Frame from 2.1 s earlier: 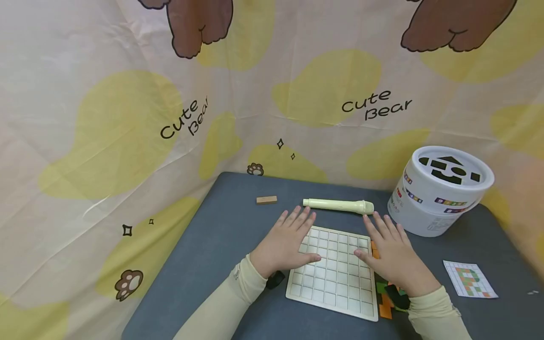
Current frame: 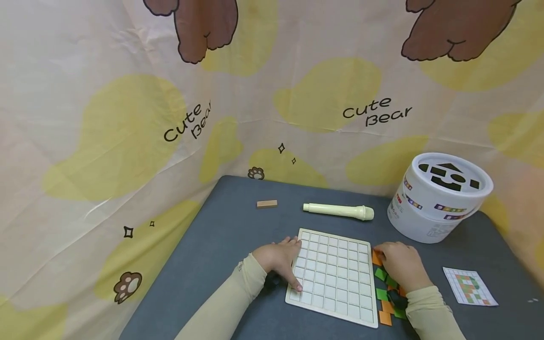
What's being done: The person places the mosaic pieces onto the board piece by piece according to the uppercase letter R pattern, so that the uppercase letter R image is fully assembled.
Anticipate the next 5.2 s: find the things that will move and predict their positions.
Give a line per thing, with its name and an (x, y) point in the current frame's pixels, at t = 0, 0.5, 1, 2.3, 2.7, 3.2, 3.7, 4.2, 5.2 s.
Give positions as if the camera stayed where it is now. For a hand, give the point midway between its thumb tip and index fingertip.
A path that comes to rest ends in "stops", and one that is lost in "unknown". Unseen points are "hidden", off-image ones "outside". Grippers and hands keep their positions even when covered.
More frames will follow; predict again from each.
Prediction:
orange square tile: (377, 255) (375, 254) (363, 245) (321, 247) stops
green square tile: hidden hidden hidden (387, 260) (387, 260) (388, 260) (389, 260) (388, 258) (333, 250)
right hand: (374, 256) (375, 257) (361, 249) (321, 253) (334, 242) (372, 245) (385, 264) (384, 262) (332, 256)

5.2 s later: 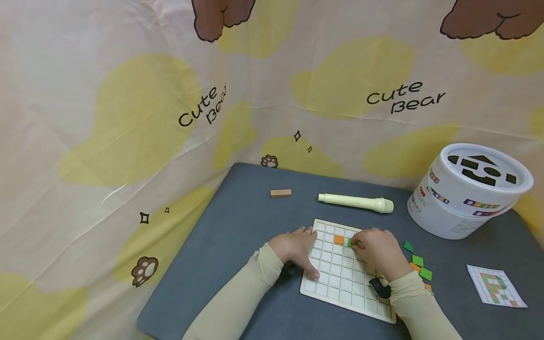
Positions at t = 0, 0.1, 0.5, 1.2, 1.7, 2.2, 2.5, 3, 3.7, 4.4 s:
orange square tile: hidden hidden hidden hidden (395, 257) (396, 256) (375, 247) (362, 243) stops
right hand: (349, 249) (348, 249) (345, 247) (379, 253) (394, 263) (393, 261) (372, 250) (358, 244) (355, 245) (406, 251)

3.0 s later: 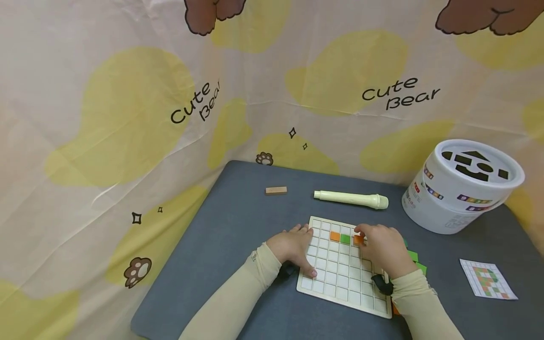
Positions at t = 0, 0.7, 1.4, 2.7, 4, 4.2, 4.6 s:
dark green quarter-circle tile: (403, 241) (403, 241) (405, 241) (367, 243) stops
right hand: (354, 240) (351, 241) (401, 246) (365, 248) (404, 255) unknown

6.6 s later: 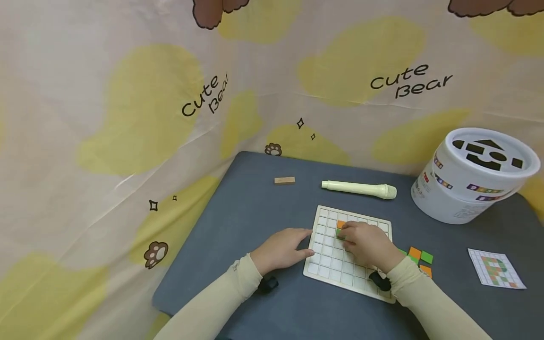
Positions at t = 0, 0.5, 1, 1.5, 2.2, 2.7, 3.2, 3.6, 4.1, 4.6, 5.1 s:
orange square tile: (415, 253) (415, 253) hidden hidden (417, 255) (377, 249) (339, 243) stops
right hand: (337, 242) (352, 244) (375, 257) (397, 257) (409, 257) unknown

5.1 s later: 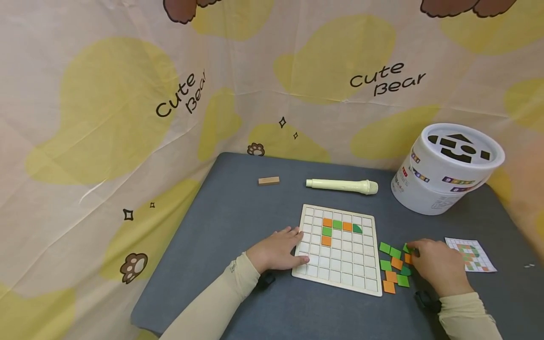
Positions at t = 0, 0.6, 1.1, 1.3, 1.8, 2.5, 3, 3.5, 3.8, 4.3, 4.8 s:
green square tile: (408, 247) (406, 247) (372, 244) (358, 243) (335, 242) stops
orange square tile: (408, 259) (408, 259) (408, 259) (408, 259) (408, 259) (408, 259) (409, 261) (372, 249) (349, 246) stops

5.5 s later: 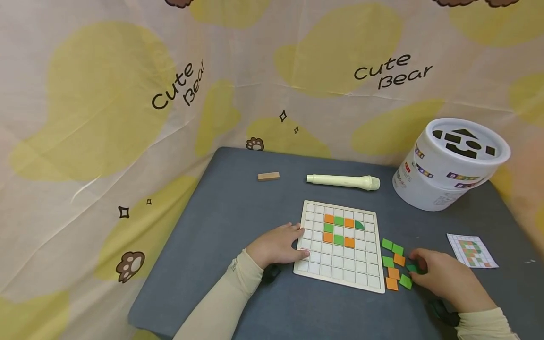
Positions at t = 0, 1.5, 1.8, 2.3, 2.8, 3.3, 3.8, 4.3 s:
dark green quarter-circle tile: (412, 268) (360, 244) stops
green square tile: (387, 245) (387, 243) (384, 242) (360, 234) stops
right hand: (405, 270) (385, 248) (380, 246) (358, 240) (358, 242) (377, 243) (392, 252) (396, 266)

